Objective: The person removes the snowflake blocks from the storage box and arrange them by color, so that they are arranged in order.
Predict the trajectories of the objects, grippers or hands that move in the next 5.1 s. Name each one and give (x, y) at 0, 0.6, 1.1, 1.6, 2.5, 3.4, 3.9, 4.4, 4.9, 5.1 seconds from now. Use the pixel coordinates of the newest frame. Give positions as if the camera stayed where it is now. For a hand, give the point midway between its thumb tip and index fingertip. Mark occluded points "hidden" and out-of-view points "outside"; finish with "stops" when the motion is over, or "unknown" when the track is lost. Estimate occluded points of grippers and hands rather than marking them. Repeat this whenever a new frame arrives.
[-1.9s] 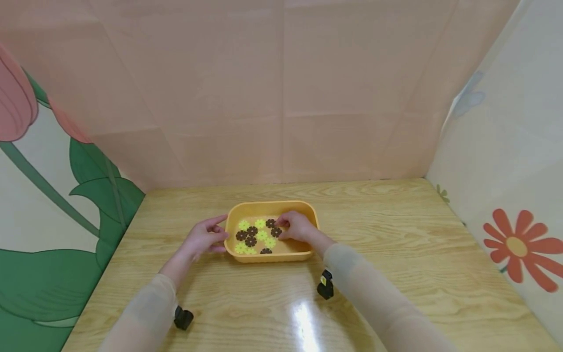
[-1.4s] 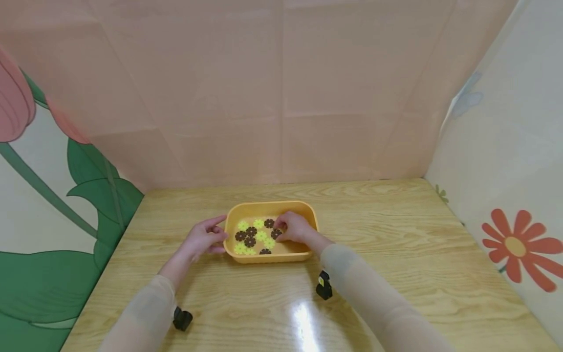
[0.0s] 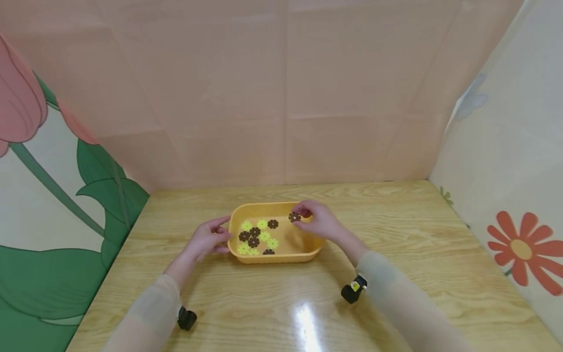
brown snowflake block: (294, 217) (332, 218) (339, 226) (337, 226) (336, 225) hidden hidden (335, 226) stops
right hand: (304, 219) (342, 220) (350, 227) (348, 227) (346, 225) (333, 212) (300, 218) (287, 222) (284, 226) (283, 226)

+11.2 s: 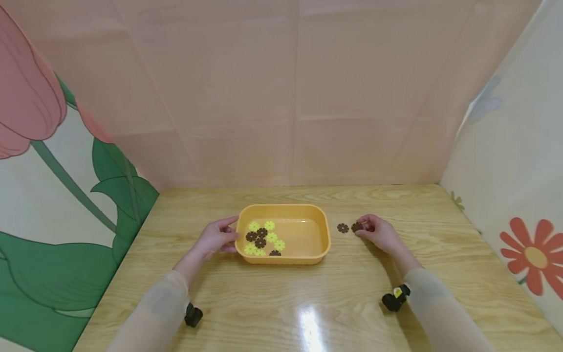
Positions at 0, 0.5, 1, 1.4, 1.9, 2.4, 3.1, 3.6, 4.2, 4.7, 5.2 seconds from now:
right hand: (368, 227) (367, 227) (367, 228) (370, 225) (353, 218) (315, 221) (290, 243) (286, 248) stops

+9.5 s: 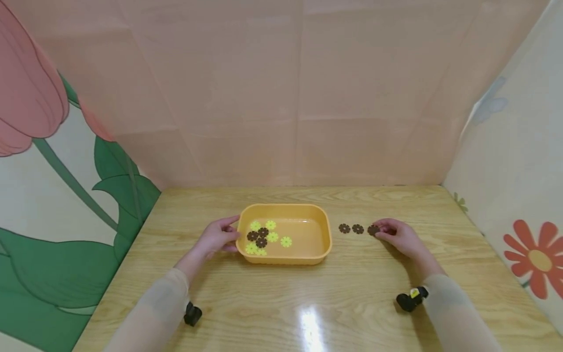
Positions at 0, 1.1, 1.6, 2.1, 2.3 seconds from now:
right hand: (386, 229) (385, 230) (388, 223) (356, 216) (337, 218)

